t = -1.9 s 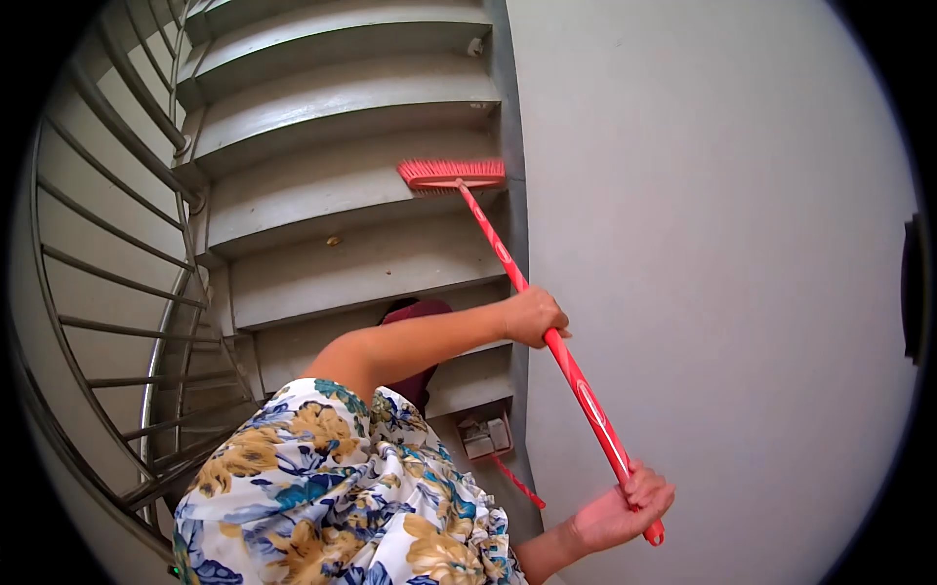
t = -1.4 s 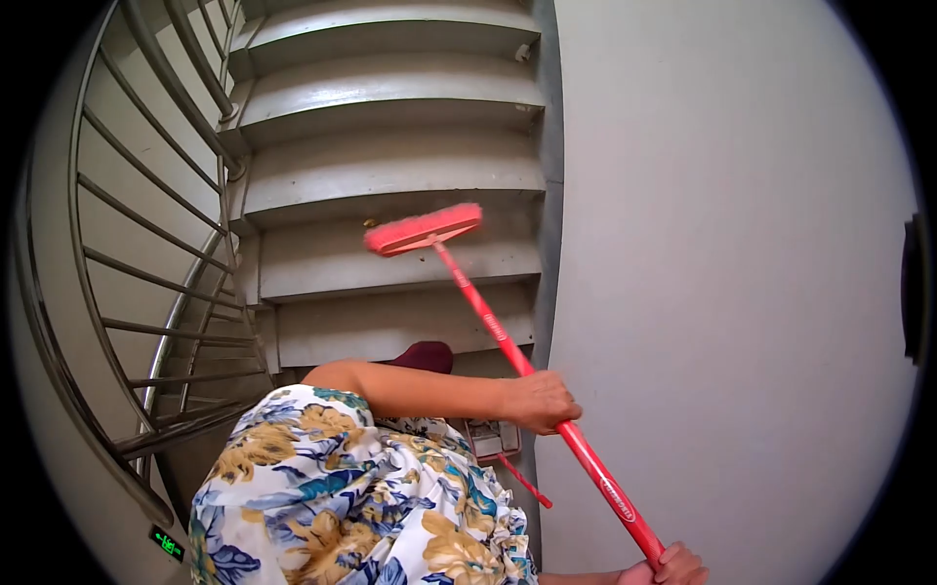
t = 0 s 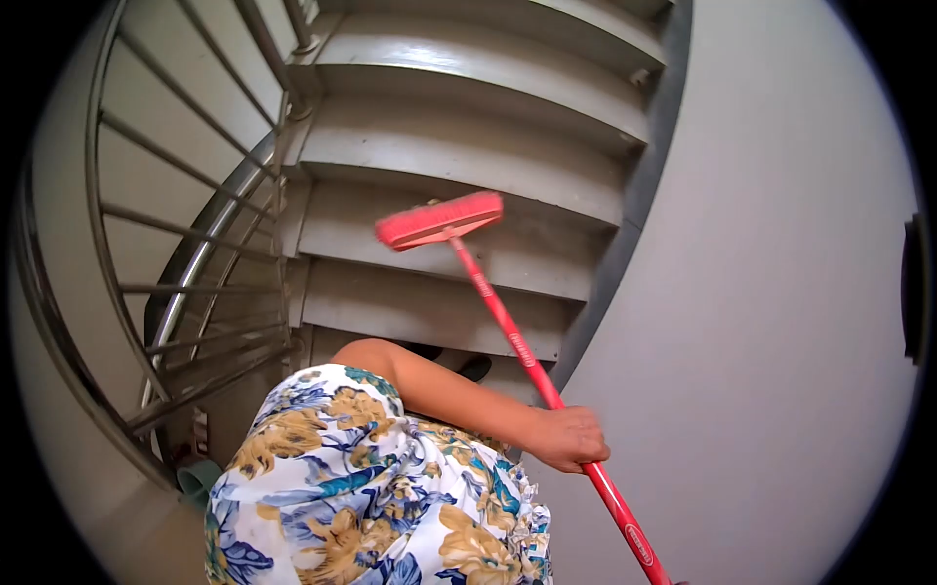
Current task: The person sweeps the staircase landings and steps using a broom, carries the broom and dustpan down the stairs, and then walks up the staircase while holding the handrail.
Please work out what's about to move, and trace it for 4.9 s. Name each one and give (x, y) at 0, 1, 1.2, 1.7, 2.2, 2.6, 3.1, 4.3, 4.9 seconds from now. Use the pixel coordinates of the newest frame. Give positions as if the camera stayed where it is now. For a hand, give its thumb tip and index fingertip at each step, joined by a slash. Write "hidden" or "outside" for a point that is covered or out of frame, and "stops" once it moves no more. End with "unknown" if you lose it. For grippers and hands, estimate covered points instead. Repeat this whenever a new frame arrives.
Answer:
red broom: (536, 371) (528, 329) (548, 350) (586, 295) (589, 362) (579, 341) (553, 390) (498, 339) (574, 352)
left hand: (586, 470)/(582, 457) (579, 377)/(576, 371) (589, 419)/(588, 413) (621, 359)/(609, 353) (620, 444)/(608, 433) (612, 410)/(600, 400) (584, 467)/(582, 456) (500, 348)/(483, 343) (586, 411)/(584, 407)
right hand: outside (729, 475)/(705, 498) (722, 543)/(691, 561) (725, 497)/(697, 515) outside (706, 545)/(680, 562) outside (643, 412)/(627, 434) (710, 528)/(684, 546)

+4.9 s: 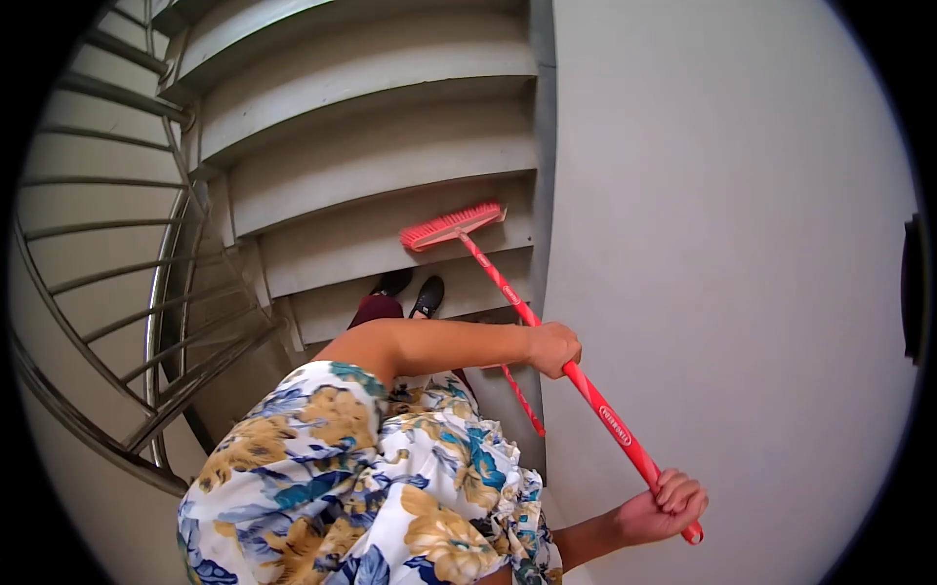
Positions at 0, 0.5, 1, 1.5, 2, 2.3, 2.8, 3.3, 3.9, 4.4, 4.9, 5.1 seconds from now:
red broom: (527, 314) (526, 290) (575, 291) (580, 278) (569, 290) (560, 306) (378, 308) (468, 291) (498, 261) (545, 299) (556, 320) (539, 278)
left hand: (561, 369)/(559, 365) (551, 342)/(551, 338) (597, 357)/(595, 353) (612, 339)/(598, 331) (605, 368)/(588, 355) (616, 390)/(596, 375) (462, 313)/(439, 318) (539, 317)/(527, 316) (554, 299)/(537, 296) (577, 356)/(566, 350) (572, 383)/(575, 377) (560, 329)/(556, 322)
right hand: (705, 490)/(678, 511) (674, 459)/(653, 478) (698, 513)/(668, 528) (719, 497)/(689, 514) (702, 530)/(672, 543) (732, 561)/(696, 573) (656, 350)/(652, 378) (700, 376)/(682, 407) (704, 390)/(688, 419) (687, 467)/(666, 491) (705, 528)/(672, 543) (672, 443)/(652, 465)

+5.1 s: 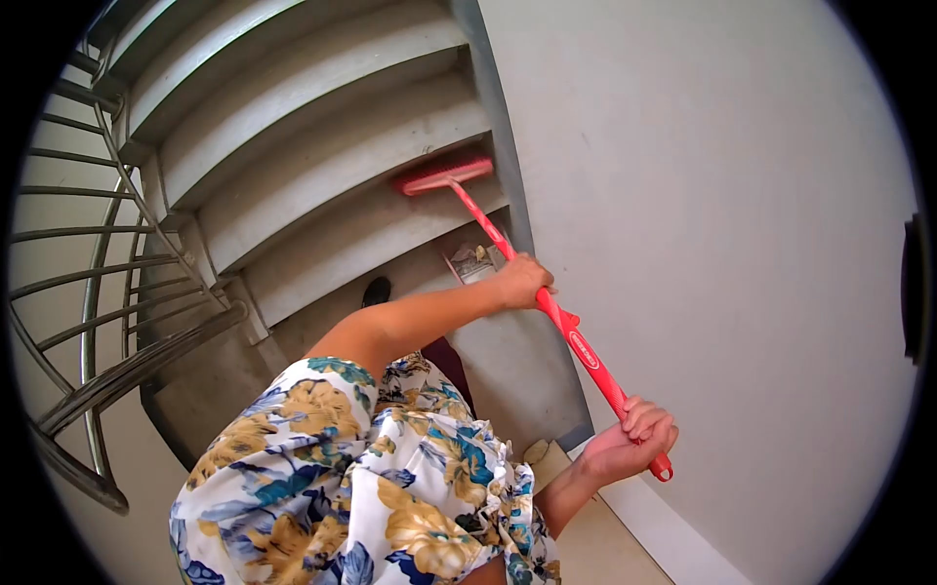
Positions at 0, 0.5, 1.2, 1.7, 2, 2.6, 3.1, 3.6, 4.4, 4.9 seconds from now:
red broom: (509, 253) (554, 327) (488, 266) (407, 312) (402, 305) (382, 298) (363, 296) (361, 305) (433, 304) (540, 323)
red long-handled dustpan: (477, 263) (477, 263) (546, 356) (526, 408) (523, 406) (504, 364) (500, 344) (504, 305) (568, 309) (562, 315)
left hand: (546, 297)/(541, 291) (582, 378)/(582, 374) (485, 271)/(475, 268) (397, 317)/(399, 315) (403, 311)/(400, 313) (389, 297)/(382, 302) (370, 309)/(362, 313) (367, 307)/(367, 309) (492, 306)/(476, 308) (539, 323)/(530, 312)
right hand: (668, 415)/(648, 439) (705, 515)/(730, 477) (588, 409)/(580, 412) (571, 457)/(562, 458) (574, 456)/(568, 458) (558, 442)/(552, 443) (552, 419)/(548, 419) (571, 370)/(566, 372) (617, 359)/(612, 361) (588, 353)/(583, 349)

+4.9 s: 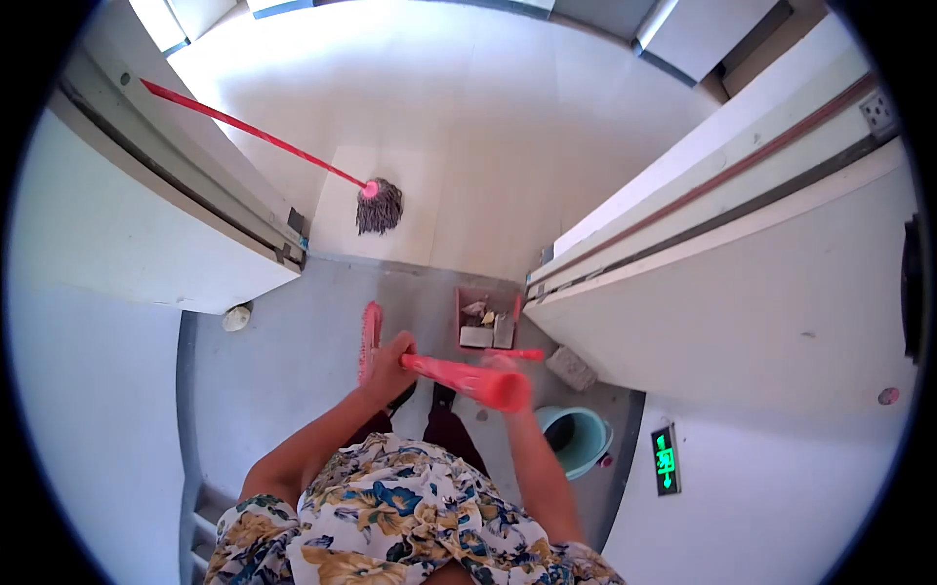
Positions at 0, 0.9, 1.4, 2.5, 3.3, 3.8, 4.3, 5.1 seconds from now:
red broom: (413, 363) (543, 565) (462, 570) hidden hidden outside stops
left hand: (422, 360)/(405, 357) (325, 393)/(317, 384) (316, 472)/(316, 476) (293, 448)/(296, 450) (301, 446)/(298, 443) (180, 431)/(166, 427) unknown
right hand: (500, 353)/(495, 351) (604, 370)/(605, 390) (640, 348)/(641, 354) (497, 435)/(496, 432) (531, 352)/(529, 350) (473, 375)/(470, 371) (507, 402)/(505, 401) (423, 215)/(419, 215)

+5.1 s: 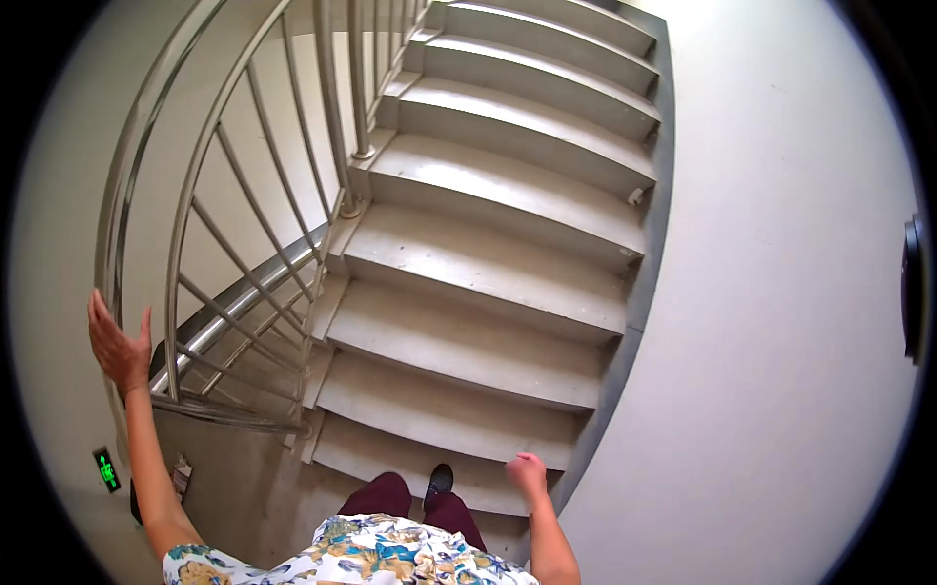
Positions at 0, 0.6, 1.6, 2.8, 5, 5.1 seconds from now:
left hand: (134, 306)/(94, 289) (140, 338)/(96, 324) (90, 264)/(77, 253) outside unknown
right hand: (518, 459)/(517, 455) (510, 479)/(507, 480) (541, 389)/(540, 388) (566, 318)/(561, 317) (629, 213)/(628, 217) (637, 216)/(636, 222)

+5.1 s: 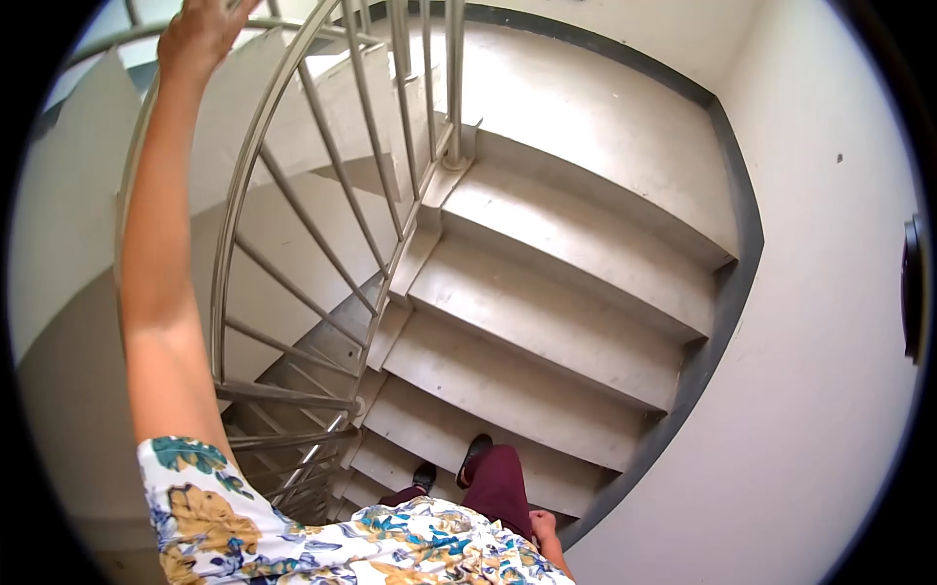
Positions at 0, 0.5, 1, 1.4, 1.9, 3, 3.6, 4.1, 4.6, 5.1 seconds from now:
left hand: outside (241, 30)/(197, 6) (226, 16)/outside outside unknown
right hand: (530, 512)/(528, 515) (568, 458)/(565, 454) (573, 462)/(570, 461) (618, 345)/(614, 344) (656, 316)/(651, 315) (760, 197)/(755, 199) (705, 143)/(703, 147) outside/(666, 2) outside/(676, 0) (686, 4)/(690, 10)

